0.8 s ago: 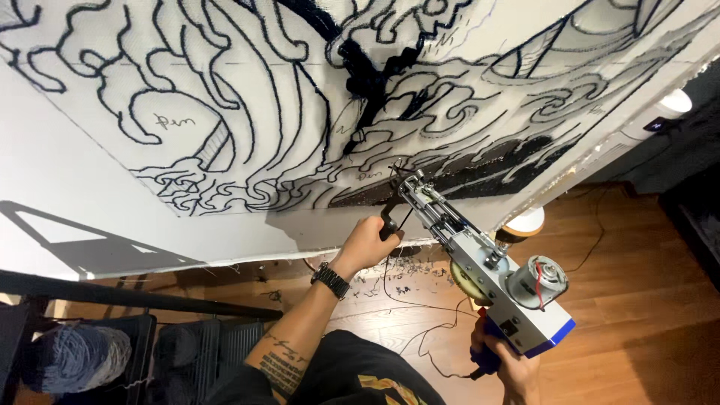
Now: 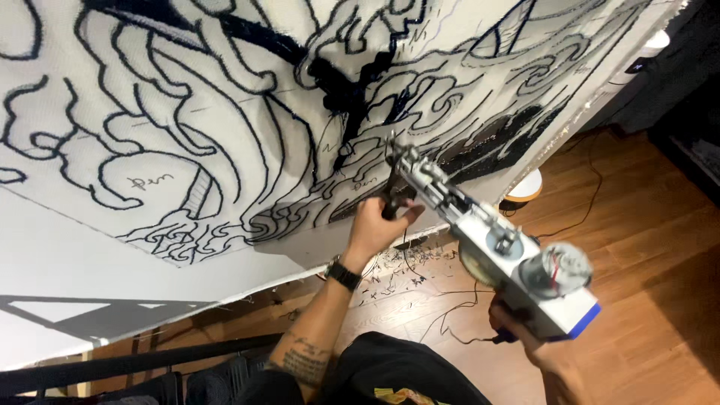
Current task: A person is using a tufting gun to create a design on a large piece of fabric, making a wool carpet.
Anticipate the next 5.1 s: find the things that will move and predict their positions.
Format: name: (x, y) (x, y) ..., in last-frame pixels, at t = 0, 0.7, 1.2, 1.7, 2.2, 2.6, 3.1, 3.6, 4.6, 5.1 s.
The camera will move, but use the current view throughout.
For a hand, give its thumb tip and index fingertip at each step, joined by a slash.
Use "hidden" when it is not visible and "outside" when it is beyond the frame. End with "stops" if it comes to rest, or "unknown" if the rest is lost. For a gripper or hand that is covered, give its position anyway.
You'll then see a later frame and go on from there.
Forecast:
blue and silver tufting gun: (506, 259) (523, 182) (517, 174) (508, 154) (489, 120) (481, 134) (488, 121) (496, 107) (535, 141) (541, 173)
left hand: (419, 210)/(410, 220) (434, 140)/(422, 151) (431, 140)/(421, 148) (423, 130)/(414, 137) (403, 103)/(397, 113) (405, 104)/(400, 119) (404, 92)/(406, 108) (413, 75)/(411, 100) (439, 102)/(445, 120) (456, 137)/(448, 142)
right hand: (492, 308)/(498, 310) (507, 245)/(505, 254) (502, 240)/(497, 236) (492, 221)/(489, 206) (471, 186)/(465, 170) (467, 196)/(468, 185) (473, 192)/(479, 178) (479, 180)/(487, 169) (517, 212)/(518, 205) (531, 250)/(522, 218)

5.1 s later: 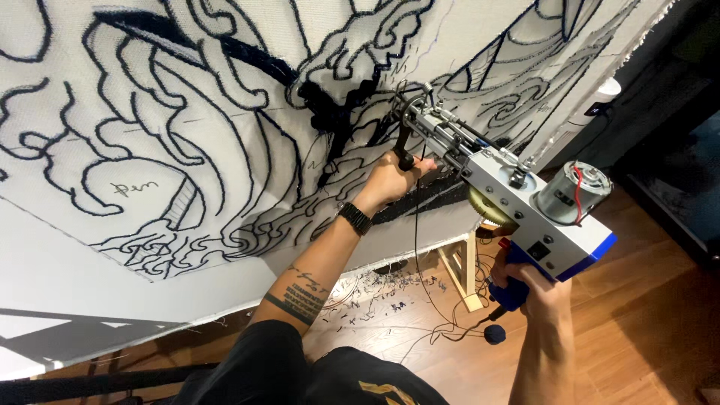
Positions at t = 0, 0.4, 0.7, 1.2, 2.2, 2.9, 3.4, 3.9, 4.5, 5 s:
blue and silver tufting gun: (511, 198) (497, 187) (492, 182) (466, 151) (469, 136) (485, 145) (495, 160) (508, 208) (503, 220) (497, 200)
left hand: (436, 163)/(429, 168) (420, 167)/(415, 173) (421, 164)/(417, 169) (418, 139)/(409, 137) (416, 113)/(411, 106) (417, 112)/(407, 120) (411, 120)/(415, 128) (424, 158)/(425, 173) (428, 188)/(427, 203) (422, 160)/(423, 179)
right hand: (503, 268)/(495, 238) (489, 257)/(484, 242) (485, 250)/(481, 227) (455, 215)/(460, 206) (457, 200)/(464, 191) (468, 207)/(475, 191) (480, 228)/(477, 207) (493, 272)/(489, 260) (491, 285)/(497, 292) (480, 266)/(485, 278)

